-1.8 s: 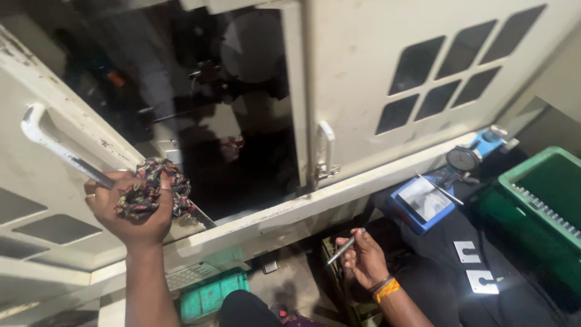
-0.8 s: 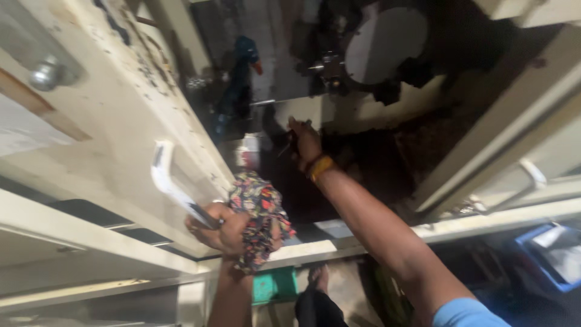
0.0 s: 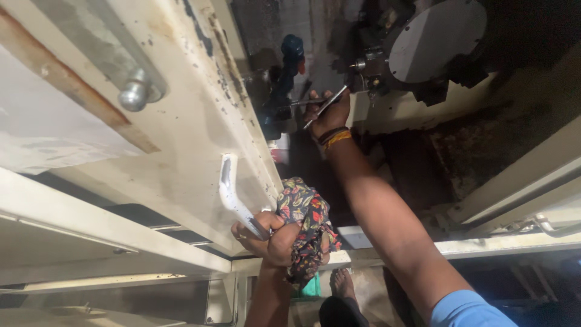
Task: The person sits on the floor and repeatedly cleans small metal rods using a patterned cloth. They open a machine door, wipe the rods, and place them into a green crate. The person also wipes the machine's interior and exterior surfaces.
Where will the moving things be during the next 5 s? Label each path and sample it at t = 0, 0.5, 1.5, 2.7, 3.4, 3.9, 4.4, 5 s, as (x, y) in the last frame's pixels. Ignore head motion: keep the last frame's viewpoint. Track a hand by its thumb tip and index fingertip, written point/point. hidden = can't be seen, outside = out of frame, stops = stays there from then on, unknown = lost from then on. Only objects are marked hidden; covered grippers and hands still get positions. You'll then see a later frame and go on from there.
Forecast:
floral patterned cloth: (306, 227) (310, 230) (298, 213) outside outside outside outside outside
cream sliding machine door with windows: (172, 168) (188, 163) (201, 184) (401, 169) (565, 219) (580, 226) (578, 220) (578, 220)
small metal rod: (325, 107) (308, 96) hidden hidden hidden hidden hidden hidden
small metal rod: (307, 102) hidden hidden (488, 307) outside outside outside outside
left hand: (330, 229)/(299, 230) (334, 225)/(303, 228) (306, 202)/(275, 201) outside outside outside outside outside
right hand: (349, 88)/(328, 94) (319, 87)/(301, 88) outside outside/(500, 315) outside outside outside outside

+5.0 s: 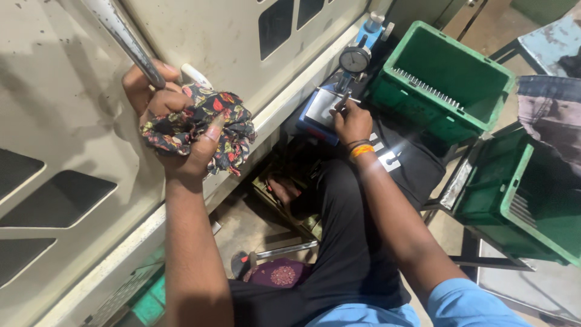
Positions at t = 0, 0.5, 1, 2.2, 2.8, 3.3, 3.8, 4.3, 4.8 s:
floral patterned cloth: (202, 127) (205, 129) (203, 130) (203, 127) (202, 130) (203, 129) (226, 156) (366, 188) (370, 185)
small metal rod: (343, 102) (341, 92) (339, 93) (339, 98) (338, 97) (338, 97) (332, 95) (394, 115) (393, 152)
left hand: (220, 127)/(194, 114) (221, 129)/(197, 120) (220, 133)/(195, 120) (216, 127)/(191, 113) (216, 129)/(192, 117) (214, 128)/(191, 116) (232, 156)/(196, 130) (366, 181)/(368, 171) (377, 163)/(366, 159)
right hand: (334, 110)/(339, 108) (331, 103)/(338, 100) (331, 103)/(338, 99) (327, 108)/(334, 107) (328, 108)/(336, 105) (327, 107)/(336, 105) (323, 105)/(333, 103) (376, 126)/(380, 122) (384, 161)/(400, 153)

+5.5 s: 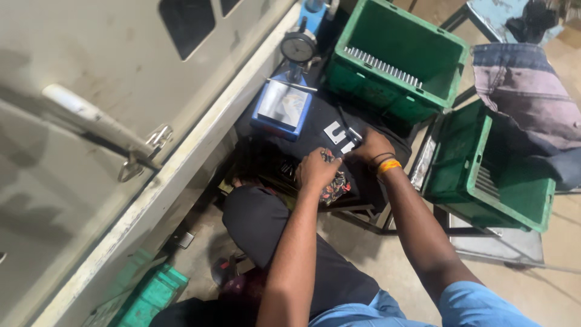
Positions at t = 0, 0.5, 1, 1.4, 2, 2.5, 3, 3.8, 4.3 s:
small metal rod: (355, 134) (353, 126) (350, 128) (360, 131) (343, 143) (338, 144) (337, 143) (341, 143) (356, 150)
metal gauge plate with keyhole slot: (348, 147) (347, 144) (338, 148) (340, 156) (332, 149) (334, 151) (336, 153) (341, 152) (346, 155)
left hand: (341, 159)/(328, 154) (338, 160)/(325, 156) (338, 158)/(324, 155) (336, 141)/(330, 151) (325, 135)/(339, 139) (331, 137)/(343, 140) (332, 139)/(343, 142) (337, 143)/(348, 145) (341, 141)/(351, 147)
right hand: (346, 157)/(364, 139) (349, 150)/(366, 138) (343, 138)/(352, 139) (350, 135)/(347, 146) (357, 155)/(352, 144) (353, 152)/(349, 144) (354, 149)/(352, 146) (352, 148)/(354, 147) (351, 160)/(353, 164)

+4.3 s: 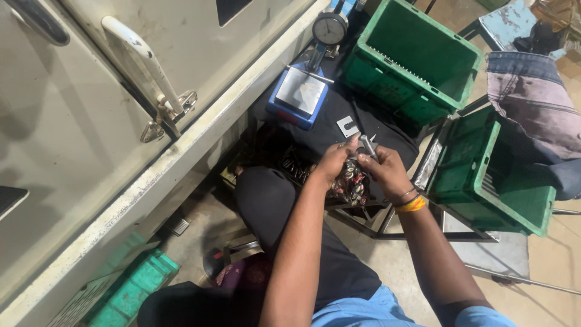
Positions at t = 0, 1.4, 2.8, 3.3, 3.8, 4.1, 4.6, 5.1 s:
small metal rod: (369, 147) (350, 115) (351, 137) (355, 139) (354, 143) (357, 146) (502, 86) (456, 71)
metal gauge plate with U slot: (348, 126) (349, 128) (350, 131) (355, 132) (356, 136) (357, 138) (348, 134) (343, 139)
left hand: (353, 139)/(362, 146) (353, 150)/(344, 148) (342, 128)/(354, 139) (345, 128)/(357, 139) (346, 129)/(359, 142) (347, 130)/(360, 141) (341, 130)/(342, 146) (348, 140)/(341, 148)
right hand: (363, 156)/(364, 161) (352, 140)/(356, 116) (364, 139)/(362, 142) (367, 134)/(372, 148) (366, 136)/(372, 154) (366, 137)/(365, 155) (475, 90)/(448, 121) (452, 81)/(448, 92)

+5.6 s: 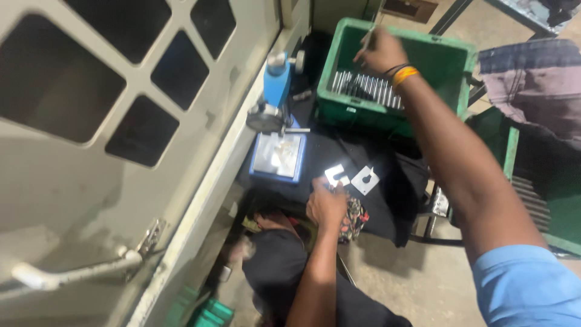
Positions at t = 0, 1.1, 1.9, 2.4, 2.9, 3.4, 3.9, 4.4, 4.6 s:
floral patterned cloth: (351, 218) (340, 219) outside (220, 318) (240, 304) (242, 301) (230, 307) (232, 301) (233, 299)
left hand: (341, 183)/(326, 181) (326, 185)/(321, 186) outside/(189, 312) (192, 323)/(198, 304) (255, 289)/(259, 277) (247, 298)/(242, 293) (228, 282)/(213, 277) (222, 287)/(222, 274) (233, 284)/(233, 270)
right hand: (361, 52)/(367, 38) (369, 151)/(357, 138) outside (222, 314)/(205, 314) (215, 301)/(209, 284) (217, 245)/(210, 267) (213, 289)/(199, 285) outside/(197, 298) outside/(203, 300)

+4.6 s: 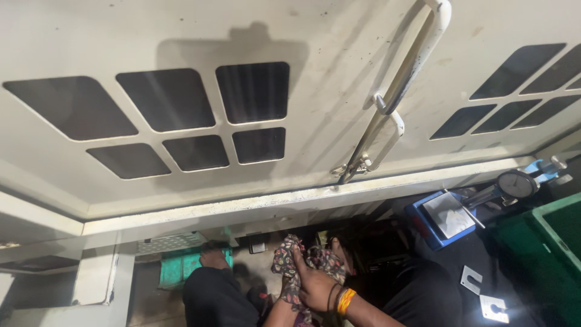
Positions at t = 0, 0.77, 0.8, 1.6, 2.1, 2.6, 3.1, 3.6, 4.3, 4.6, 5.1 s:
floral patterned cloth: (304, 268) (307, 261) (307, 262) (297, 253) (313, 266) (306, 264) (316, 254) (308, 264) (286, 262) (308, 253) (319, 262)
left hand: (307, 259)/(310, 250) (307, 268)/(310, 259) (309, 270)/(312, 262) (300, 254)/(304, 247) (325, 278)/(326, 268) (320, 278)/(317, 259) (298, 257)/(300, 255) (295, 258)/(321, 260) (273, 250)/(292, 242) (297, 265)/(310, 254) (298, 263)/(316, 258)
right hand: (303, 291)/(300, 244) (310, 278)/(312, 234) (311, 275)/(313, 234) (309, 264)/(304, 240) (317, 257)/(316, 233) (312, 260)/(310, 242) (322, 249)/(315, 245) (314, 253)/(317, 247) (299, 283)/(302, 242) (305, 270)/(315, 240) (326, 249)/(324, 244)

